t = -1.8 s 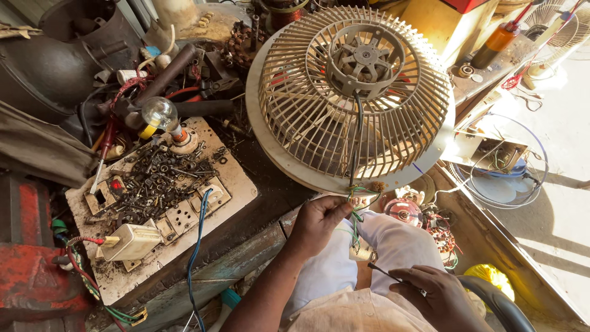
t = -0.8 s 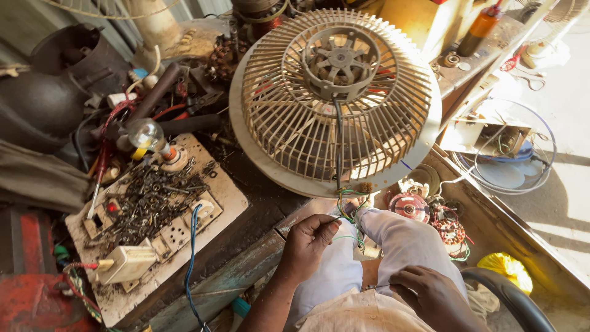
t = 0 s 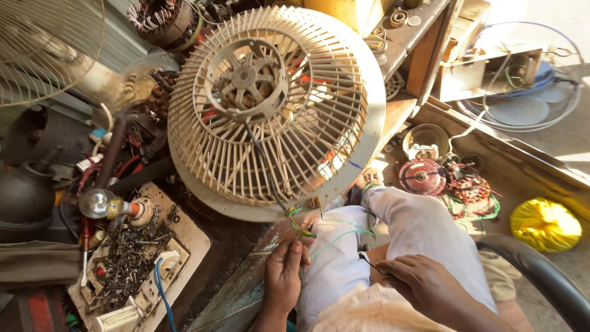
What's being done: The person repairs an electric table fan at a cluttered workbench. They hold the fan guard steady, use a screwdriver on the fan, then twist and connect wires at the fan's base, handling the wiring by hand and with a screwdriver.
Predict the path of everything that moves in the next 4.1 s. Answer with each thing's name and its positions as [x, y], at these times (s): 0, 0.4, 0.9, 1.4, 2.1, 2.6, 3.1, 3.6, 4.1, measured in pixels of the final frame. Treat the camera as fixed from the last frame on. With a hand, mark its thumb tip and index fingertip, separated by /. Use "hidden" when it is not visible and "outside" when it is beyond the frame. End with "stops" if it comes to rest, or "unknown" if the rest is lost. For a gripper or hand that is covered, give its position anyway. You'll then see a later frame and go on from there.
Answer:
long thin green wire: [334, 236] [337, 228] [336, 222] [331, 229] [323, 228] [327, 230] [331, 238] [330, 239] [337, 229]
short black wire sleeve: [371, 263] [376, 256] [383, 256] hidden hidden hidden hidden [318, 246] hidden
left hand: [296, 244]/[312, 245] [293, 251]/[298, 246] [300, 251]/[305, 248] [307, 245]/[312, 239] [310, 238]/[315, 230] [314, 239]/[318, 230] [321, 258]/[321, 248] [318, 259]/[305, 239] [332, 243]/[314, 234]
right hand: [387, 282]/[380, 268] [393, 270]/[384, 256] [394, 260]/[382, 247] [445, 248]/[434, 236] [346, 237]/[328, 220] [344, 237]/[338, 229] [340, 239]/[341, 234] [348, 233]/[334, 236] [343, 253]/[341, 252]

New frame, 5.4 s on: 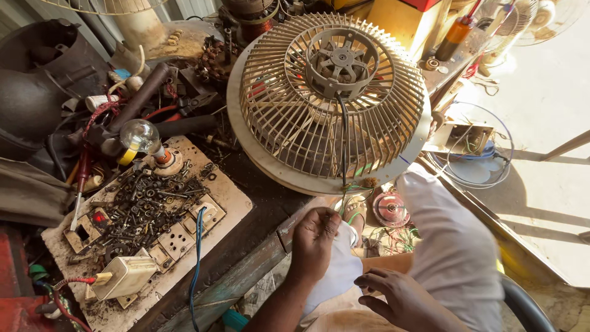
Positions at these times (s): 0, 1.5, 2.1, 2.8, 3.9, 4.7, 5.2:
long thin green wire: [352, 218] [335, 254] [335, 242] [351, 209] [352, 212] [359, 206] [337, 264]
left hand: [338, 216]/[338, 219] [328, 255]/[325, 254] [329, 259]/[324, 258] [327, 256]/[324, 252] [323, 267]/[323, 264] [331, 276]/[331, 273] [324, 278]/[324, 277]
right hand: [363, 303]/[357, 286] [340, 258]/[335, 278] [350, 236]/[340, 251] [337, 230]/[335, 237] [336, 236]/[330, 247] [327, 232]/[334, 229] [343, 246]/[338, 238]

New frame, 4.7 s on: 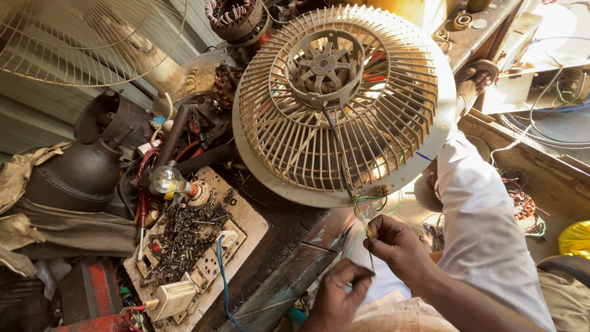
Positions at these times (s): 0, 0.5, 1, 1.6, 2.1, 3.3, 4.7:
long thin green wire: [393, 207] [376, 270] [394, 234] [393, 275] [371, 274] [393, 263] [408, 229]
short black wire sleeve: [371, 256] [360, 255] [358, 251] [364, 233] hidden hidden hidden
left hand: [371, 284]/[371, 281] [361, 287]/[363, 285] [357, 268]/[361, 266] [369, 267]/[373, 265] [293, 267]/[300, 262] [378, 255]/[377, 247] [370, 226]/[372, 205]
right hand: [360, 238]/[367, 235] [381, 251]/[377, 241] [371, 290]/[371, 281] [403, 278]/[397, 266] [420, 274]/[407, 262] [431, 281]/[421, 256] [450, 182]/[446, 160]

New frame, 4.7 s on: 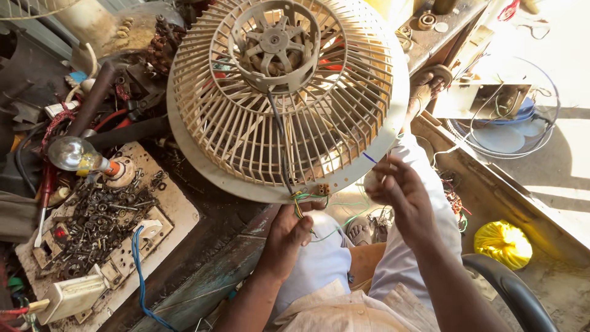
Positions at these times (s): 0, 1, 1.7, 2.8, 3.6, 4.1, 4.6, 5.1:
table fan head with cream grille: [288, 90] [283, 109] [291, 99] [283, 79] [311, 91] [276, 96] [255, 110] [244, 114]
green-handled screwdriver: hidden hidden hidden [431, 13] hidden hidden [492, 155] [458, 181]
long thin green wire: [343, 225] hidden hidden [285, 256] hidden hidden hidden hidden
left hand: [305, 221]/[312, 199] [325, 184]/[331, 160] [311, 180]/[327, 176] [227, 239]/[251, 231] [268, 231]/[291, 238] [274, 196]/[292, 206] [273, 205]/[307, 203] [329, 269]/[313, 235]
right hand: [387, 182]/[386, 159] [373, 229]/[376, 199] [391, 164]/[395, 151] [365, 213]/[385, 111] [391, 44]/[387, 25] [521, 113]/[539, 98] [518, 151]/[530, 137] [482, 174]/[491, 160]

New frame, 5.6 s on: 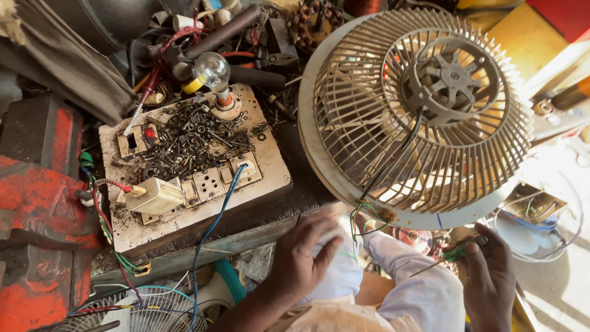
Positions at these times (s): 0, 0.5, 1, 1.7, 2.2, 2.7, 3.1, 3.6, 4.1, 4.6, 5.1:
green-handled screwdriver: [452, 255] [453, 276] [447, 275] [440, 229] [432, 228] [420, 221] [420, 222] [414, 223] [409, 229] [404, 220] [400, 223]
left hand: [344, 240]/[337, 223] [349, 217]/[361, 201] [354, 213]/[353, 206] [349, 212]/[351, 204] [348, 213]/[352, 206] [346, 260]/[351, 207] [374, 252]/[353, 203] [382, 237]/[354, 202] [380, 233]/[352, 200] [377, 231]/[349, 198] [375, 233]/[349, 201]
right hand: [474, 247]/[478, 228] [472, 268]/[476, 248] [465, 271]/[477, 249] [447, 237]/[484, 214] [441, 239]/[476, 213] [422, 225]/[451, 196] [418, 228]/[449, 201] [413, 237]/[436, 206] [410, 243]/[416, 227] [403, 234]/[422, 232] [424, 251]/[406, 235]

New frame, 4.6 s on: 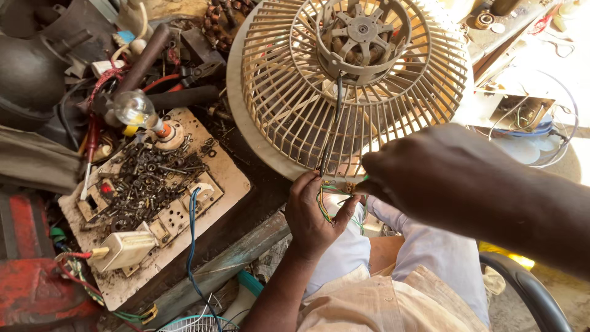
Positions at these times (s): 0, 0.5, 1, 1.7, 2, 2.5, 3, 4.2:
green-handled screwdriver: [363, 183] [367, 189] [361, 189] [357, 183] [369, 182] [345, 160] [346, 163] [332, 162]
left hand: [358, 197]/[319, 176] [358, 200]/[320, 179] [357, 199]/[320, 178] [359, 202]/[321, 180] [362, 198]/[322, 175] [352, 180]/[311, 158] [357, 183]/[316, 160] [351, 181]/[312, 156]
right hand: [373, 194]/[393, 186] [401, 203]/[381, 193] [382, 188]/[398, 177] [381, 199]/[366, 183] [458, 163]/[419, 195] [417, 127]/[402, 168] [417, 139]/[416, 175] [373, 127]/[343, 127]

